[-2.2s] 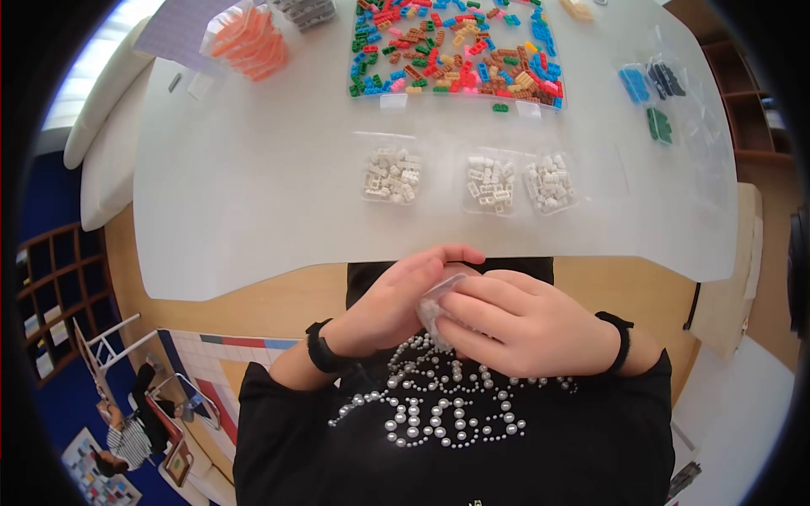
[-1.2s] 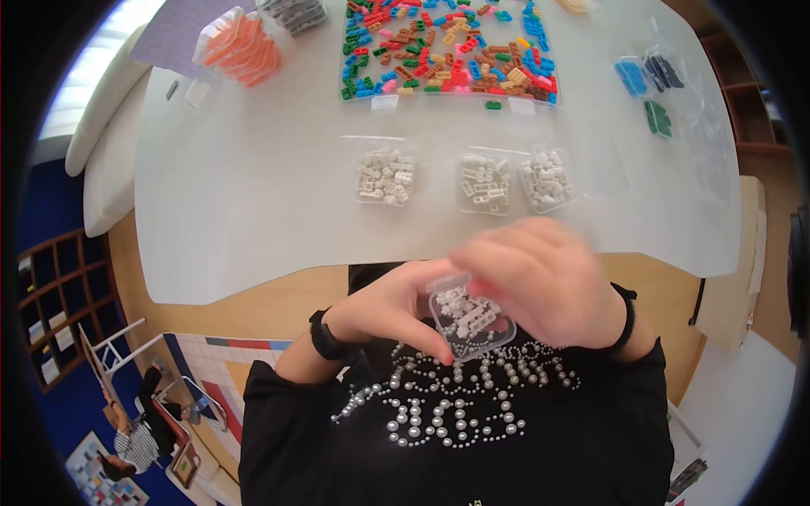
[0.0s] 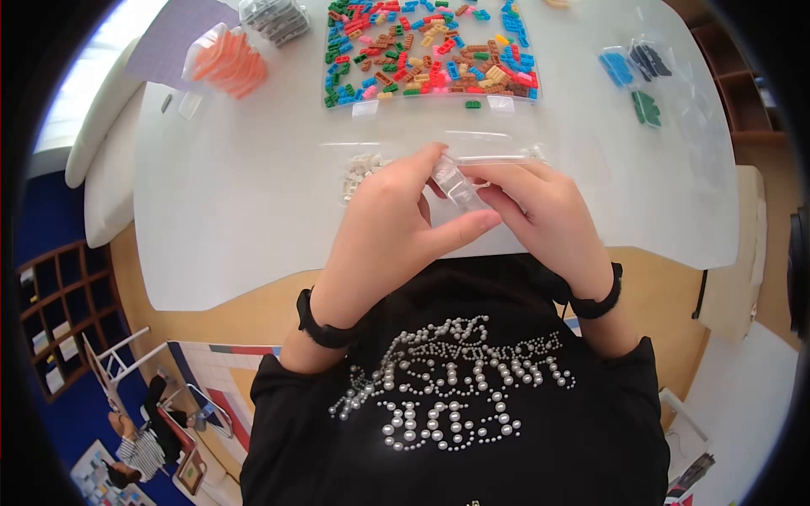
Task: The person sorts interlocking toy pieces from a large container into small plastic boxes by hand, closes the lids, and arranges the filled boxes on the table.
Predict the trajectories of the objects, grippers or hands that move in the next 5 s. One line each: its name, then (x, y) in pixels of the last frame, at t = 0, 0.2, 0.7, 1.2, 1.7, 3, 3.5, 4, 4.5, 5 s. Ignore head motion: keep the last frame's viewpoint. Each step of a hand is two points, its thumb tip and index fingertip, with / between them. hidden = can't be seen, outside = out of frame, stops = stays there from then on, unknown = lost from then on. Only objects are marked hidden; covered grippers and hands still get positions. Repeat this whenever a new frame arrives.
clear hinged plastic box: (453, 185) (450, 178) (427, 178) (397, 256) (344, 185) (479, 166) (366, 224) (300, 226) (285, 221) (332, 249)
small box of white bricks: (455, 178) (455, 178) (455, 178) (455, 178) (455, 178) hidden (480, 156) (471, 156) stops
small box of white bricks: (532, 176) (532, 176) (532, 176) (532, 176) (532, 176) (532, 176) (532, 176) (532, 176) (538, 161) (537, 157)
left hand: (478, 223)/(449, 153) (486, 218)/(429, 146) (456, 236)/(391, 133) (409, 318)/(399, 196) (368, 225)/(312, 152) (487, 217)/(446, 109) (414, 274)/(306, 145) (336, 272)/(258, 165) (304, 266)/(245, 171) (336, 297)/(316, 189)
right hand: (485, 196)/(468, 170) (491, 190)/(475, 163) (498, 178)/(491, 157) (443, 281)/(411, 254) (428, 218)/(393, 190) (492, 181)/(487, 154) (528, 179)/(517, 155) (489, 276)/(463, 245) (574, 186)/(569, 157) (429, 263)/(407, 239)

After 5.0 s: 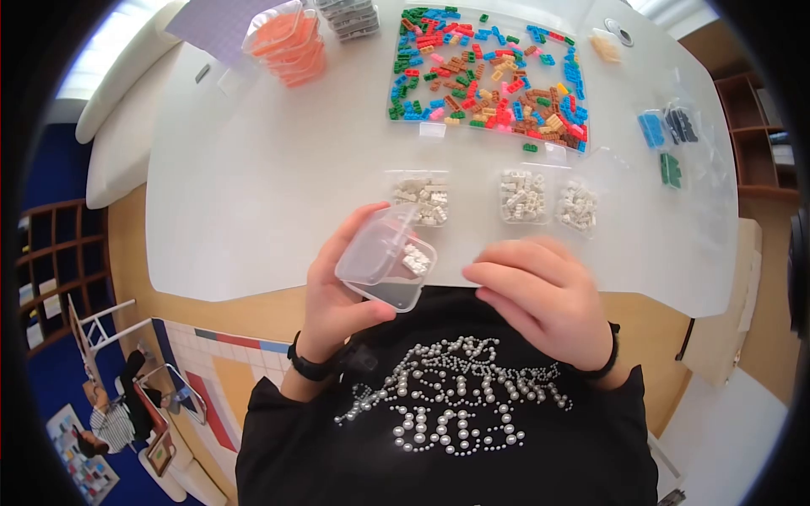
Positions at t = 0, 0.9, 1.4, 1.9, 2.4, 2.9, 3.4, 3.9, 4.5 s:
clear hinged plastic box: (392, 266) (403, 289) (358, 258) (363, 259) (374, 258) (373, 258) (374, 258) (473, 329) (560, 296)
left hand: (399, 315)/(375, 200) (394, 337)/(413, 232) (345, 305)/(355, 191) (352, 302)/(358, 190) (366, 303)/(366, 189) (362, 305)/(364, 190) (363, 309)/(364, 190) (450, 380)/(473, 264) (485, 349)/(505, 270)
right hand: (487, 292)/(479, 270) (450, 310)/(435, 302) (451, 213)/(444, 197) (510, 215)/(515, 200) (480, 277)/(475, 267) (472, 267)/(464, 257) (562, 225)/(567, 213) (506, 355)/(504, 308) (566, 307)/(577, 277)

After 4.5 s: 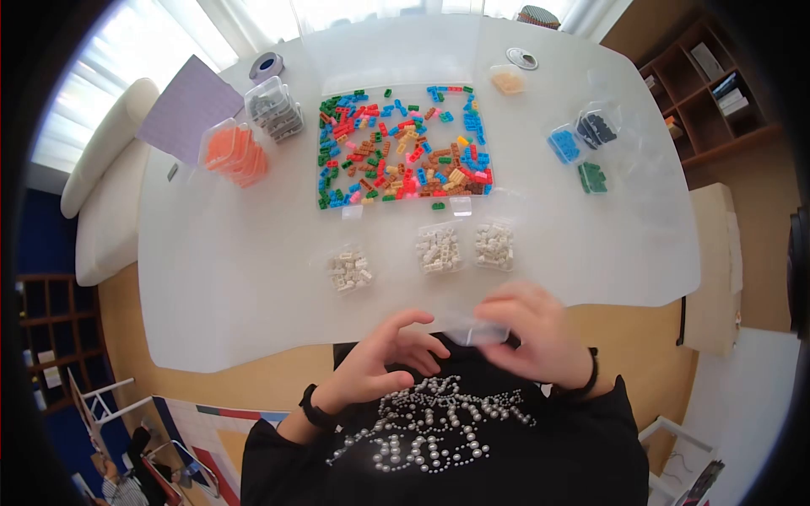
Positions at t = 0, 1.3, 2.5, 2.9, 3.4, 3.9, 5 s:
small box of white bricks: (348, 269) (350, 264) (385, 275) (363, 270) (382, 276) (370, 266) (368, 279)
small box of white bricks: (439, 249) (439, 249) (439, 249) (437, 249) (434, 248) (428, 244) (372, 268)
small box of white bricks: (494, 245) (494, 245) (424, 295) (369, 275) (386, 270) (372, 260) (369, 274)
left hand: (415, 383)/(429, 317) (351, 299)/(349, 282) (365, 300)/(366, 257) (354, 314)/(341, 241) (372, 308)/(371, 251) (360, 299)/(357, 244) (364, 296)/(360, 216)
right hand: (485, 337)/(482, 311) (534, 225)/(531, 194) (441, 326)/(435, 290) (386, 315)/(368, 274) (447, 283)/(441, 262) (431, 281)/(426, 247) (372, 297)/(348, 241)

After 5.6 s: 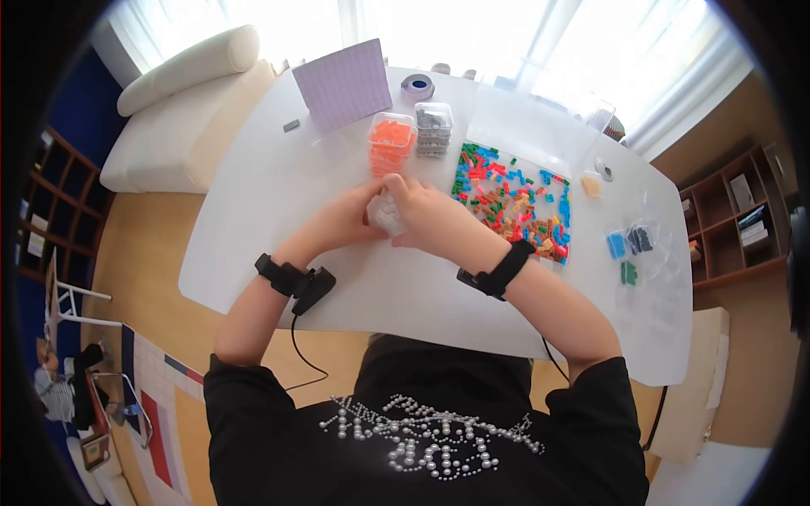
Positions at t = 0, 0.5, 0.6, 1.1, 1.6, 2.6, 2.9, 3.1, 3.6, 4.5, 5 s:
small clear box for round gray pieces: (434, 118) (434, 118) (434, 118) (431, 117) (434, 120) (508, 295) (524, 296) (475, 269) (455, 276) (447, 270) (447, 270)
small box of gray bricks: (433, 130) (433, 130) (433, 130) (432, 127) (435, 131) (505, 298) (518, 300) (534, 296) (561, 303) (519, 368) (482, 362)
small box of gray bricks: (432, 140) (432, 140) (432, 140) (432, 138) (434, 140) (490, 237) (508, 272) (519, 296) stops
small box of gray bricks: (430, 151) (430, 151) (430, 151) (432, 148) (434, 150) (486, 242) (502, 275) (513, 298) stops
left hand: (385, 237)/(395, 187) (381, 227)/(384, 177) (381, 228)/(382, 176) (378, 231)/(374, 166) (379, 233)/(375, 162) (466, 326)/(494, 244) (511, 318)/(535, 264) (471, 291)/(492, 240) (460, 298)/(487, 242) (509, 387)/(521, 340) (474, 380)/(483, 334)
right hand: (398, 240)/(390, 190) (401, 224)/(402, 184) (419, 215)/(418, 176) (437, 154)/(430, 95) (439, 158)/(439, 108) (514, 318)/(518, 262) (531, 321)/(544, 269) (541, 319)/(554, 271) (560, 322)/(573, 280) (527, 385)/(537, 354) (490, 382)/(501, 348)

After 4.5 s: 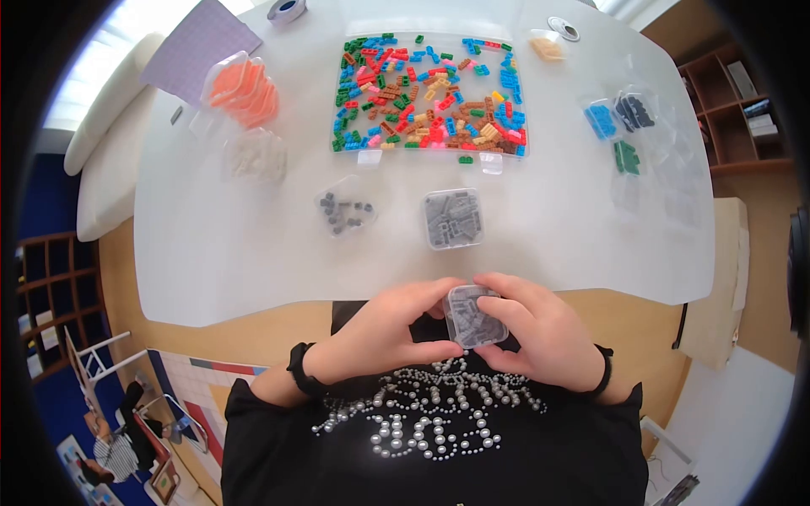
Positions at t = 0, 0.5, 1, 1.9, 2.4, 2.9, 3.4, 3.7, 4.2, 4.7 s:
small clear box for round gray pieces: (346, 209) (346, 209) (346, 209) (325, 223) (374, 319) (360, 266) (374, 243) (385, 235) (398, 234) (403, 229)
small box of gray bricks: (476, 315) (417, 317) (396, 321) (399, 247) stops
left hand: (455, 350)/(464, 282) (406, 348)/(404, 285) (388, 355)/(385, 292) (330, 254)/(298, 201) (370, 352)/(368, 285) (360, 308)/(346, 238) (347, 275)/(369, 214) (353, 269)/(384, 215) (355, 260)/(393, 220) (353, 260)/(385, 218)
right hand: (480, 346)/(486, 305) (423, 350)/(424, 307) (410, 323)/(411, 297) (367, 268)/(341, 231) (397, 342)/(354, 310) (386, 231)/(383, 219) (450, 233)/(450, 227) (475, 233)/(465, 223) (481, 244)/(481, 236) (480, 247)/(461, 229)

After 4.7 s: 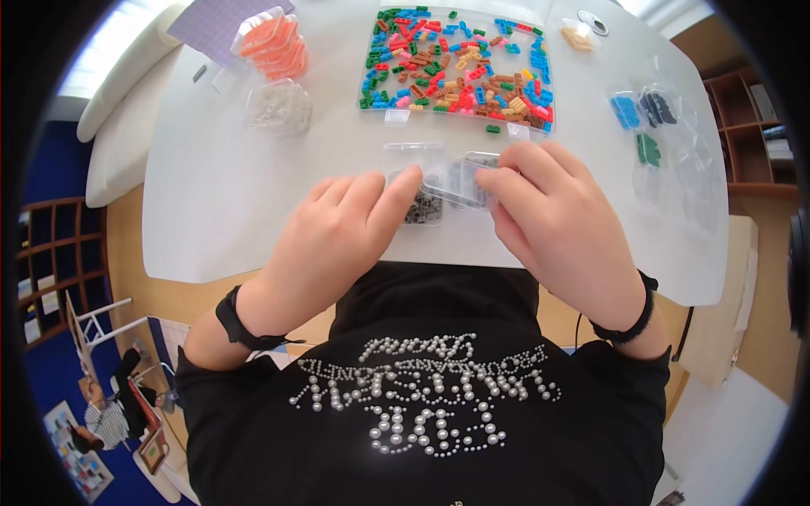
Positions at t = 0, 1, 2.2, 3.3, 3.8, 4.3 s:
small clear box for round gray pieces: (430, 181) (453, 189) (660, 201) hidden hidden hidden
small box of gray bricks: (478, 178) (478, 178) (478, 178) (478, 178) (492, 183) (539, 192)
left hand: (374, 212)/(413, 168) (382, 212)/(422, 168) (475, 253)/(506, 161) (409, 223)/(403, 190) (409, 222)/(435, 166) (418, 231)/(441, 167)
right hand: (507, 206)/(492, 183) (485, 235)/(483, 214) (648, 227)/(668, 161) (632, 211)/(641, 142) (495, 220)/(472, 143) (544, 230)/(538, 154)

